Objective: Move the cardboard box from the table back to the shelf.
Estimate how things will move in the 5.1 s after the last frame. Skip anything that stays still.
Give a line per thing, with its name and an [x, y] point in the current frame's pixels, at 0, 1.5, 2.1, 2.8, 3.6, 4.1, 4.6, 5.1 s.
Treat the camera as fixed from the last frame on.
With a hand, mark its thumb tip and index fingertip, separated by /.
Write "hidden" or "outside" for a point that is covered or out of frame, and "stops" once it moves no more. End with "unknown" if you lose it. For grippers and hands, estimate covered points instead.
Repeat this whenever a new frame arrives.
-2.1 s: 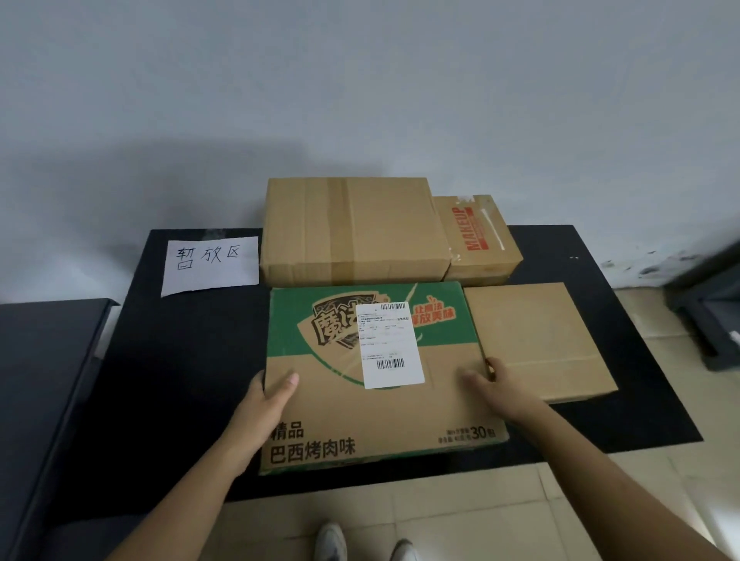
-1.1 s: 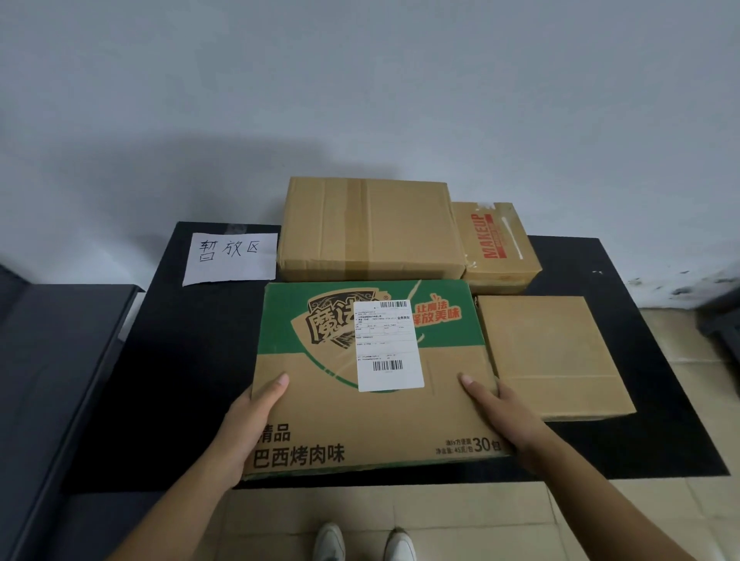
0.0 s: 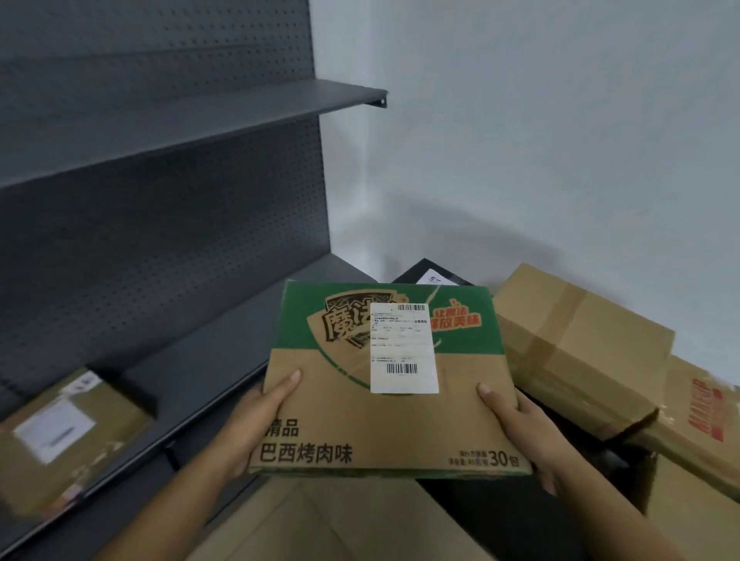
green and brown printed noodle carton: [388, 372] outside hidden hidden hidden hidden hidden outside

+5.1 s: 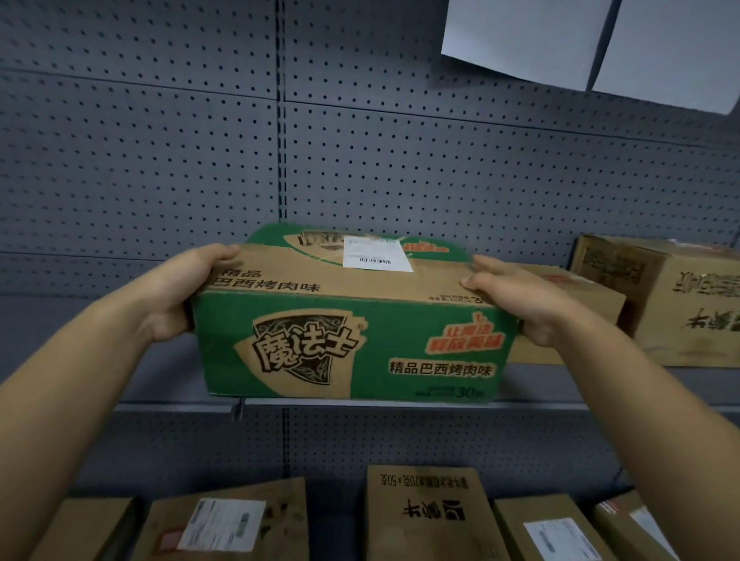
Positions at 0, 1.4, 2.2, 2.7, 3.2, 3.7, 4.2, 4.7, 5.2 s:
left hand: [244, 248]/[259, 275] [354, 273]/[351, 267] outside outside outside unknown
right hand: [463, 280]/[465, 262] [471, 280]/[462, 275] outside unknown

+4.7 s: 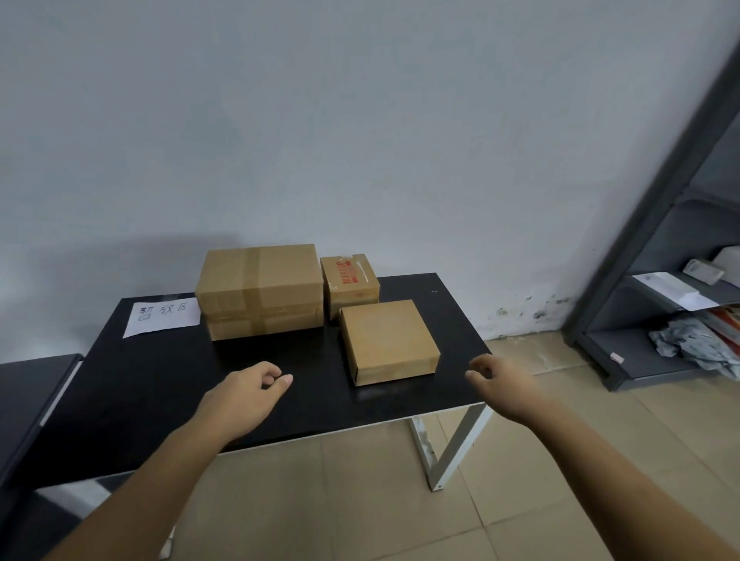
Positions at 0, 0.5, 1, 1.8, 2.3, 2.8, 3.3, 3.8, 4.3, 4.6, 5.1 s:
flat square plain cardboard box: [388, 341] [388, 341] [388, 341] [388, 332] [387, 328] [383, 290] [323, 260] [191, 296] outside hidden hidden
left hand: [289, 370]/[281, 369] [318, 327]/[308, 328] [340, 317]/[325, 320] [365, 332]/[346, 338] [363, 328]/[348, 333] [361, 292]/[342, 296] [304, 270]/[272, 279] [179, 320]/[125, 338] outside unknown
right hand: [466, 371]/[469, 360] [453, 322]/[463, 314] [434, 306]/[445, 301] [412, 325]/[421, 333] [412, 320]/[420, 328] [410, 286]/[418, 289] [352, 250]/[355, 250] [230, 275]/[230, 274] outside outside unknown

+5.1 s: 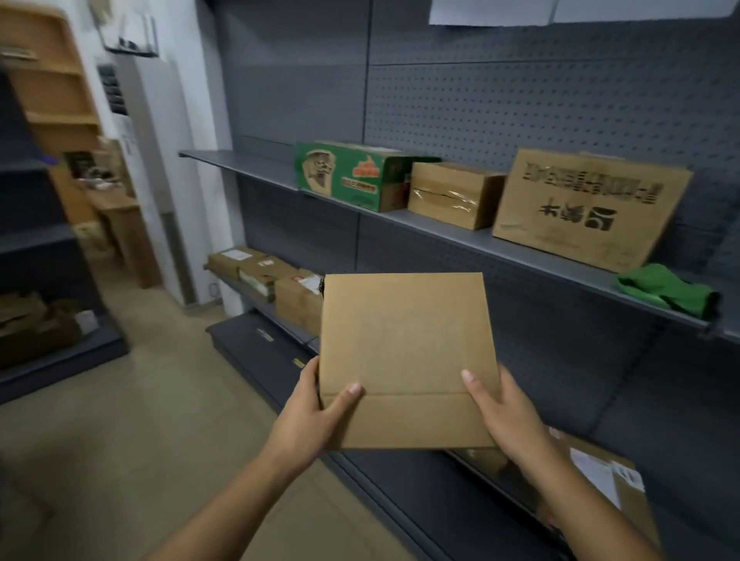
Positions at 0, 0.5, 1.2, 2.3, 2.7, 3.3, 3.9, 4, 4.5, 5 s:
flat square plain cardboard box: [408, 359] [277, 295] [176, 232] [190, 158] [207, 139] [252, 130] [269, 148] [270, 151] [271, 157] [254, 149]
left hand: [361, 382]/[331, 350] [236, 322]/[205, 306] [134, 246]/[112, 238] [163, 168]/[152, 160] [180, 144]/[178, 140] [228, 132]/[228, 129] [250, 135]/[257, 140] [252, 137]/[259, 140] [254, 140]/[261, 145] [238, 125]/[245, 128]
right hand: [467, 367]/[474, 347] [328, 291]/[331, 281] [220, 232]/[228, 226] [218, 162]/[226, 160] [229, 143]/[243, 141] [267, 134]/[281, 131] [282, 141]/[294, 141] [283, 142]/[297, 142] [281, 145]/[296, 147] [269, 135]/[281, 134]

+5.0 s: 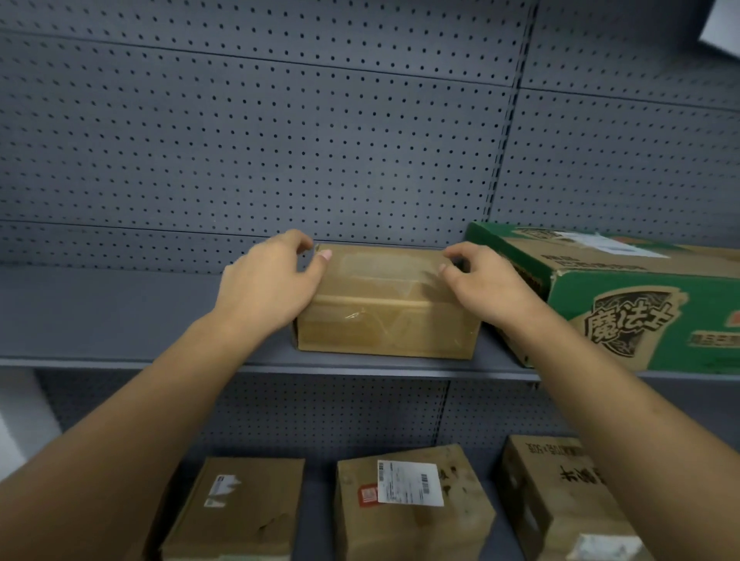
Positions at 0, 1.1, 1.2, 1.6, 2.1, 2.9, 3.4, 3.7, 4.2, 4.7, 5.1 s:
left hand: [328, 246]/[313, 243] outside outside outside outside outside unknown
right hand: [440, 260]/[442, 247] outside outside unknown

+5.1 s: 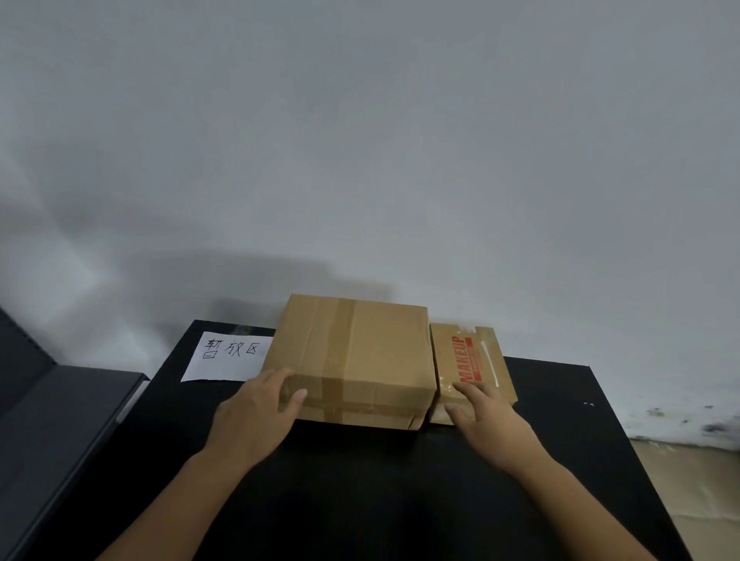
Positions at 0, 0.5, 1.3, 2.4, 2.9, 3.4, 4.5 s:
large taped brown cardboard box: [353, 359] [355, 355] [353, 363] [227, 333] outside hidden hidden
left hand: [305, 387]/[295, 365] [297, 332]/[280, 317] [293, 333]/[284, 332] [101, 352]/[76, 336] outside unknown
right hand: [447, 398]/[455, 373] [412, 342]/[435, 325] [402, 343]/[428, 332] [297, 306]/[321, 268] [15, 450]/[62, 354] unknown

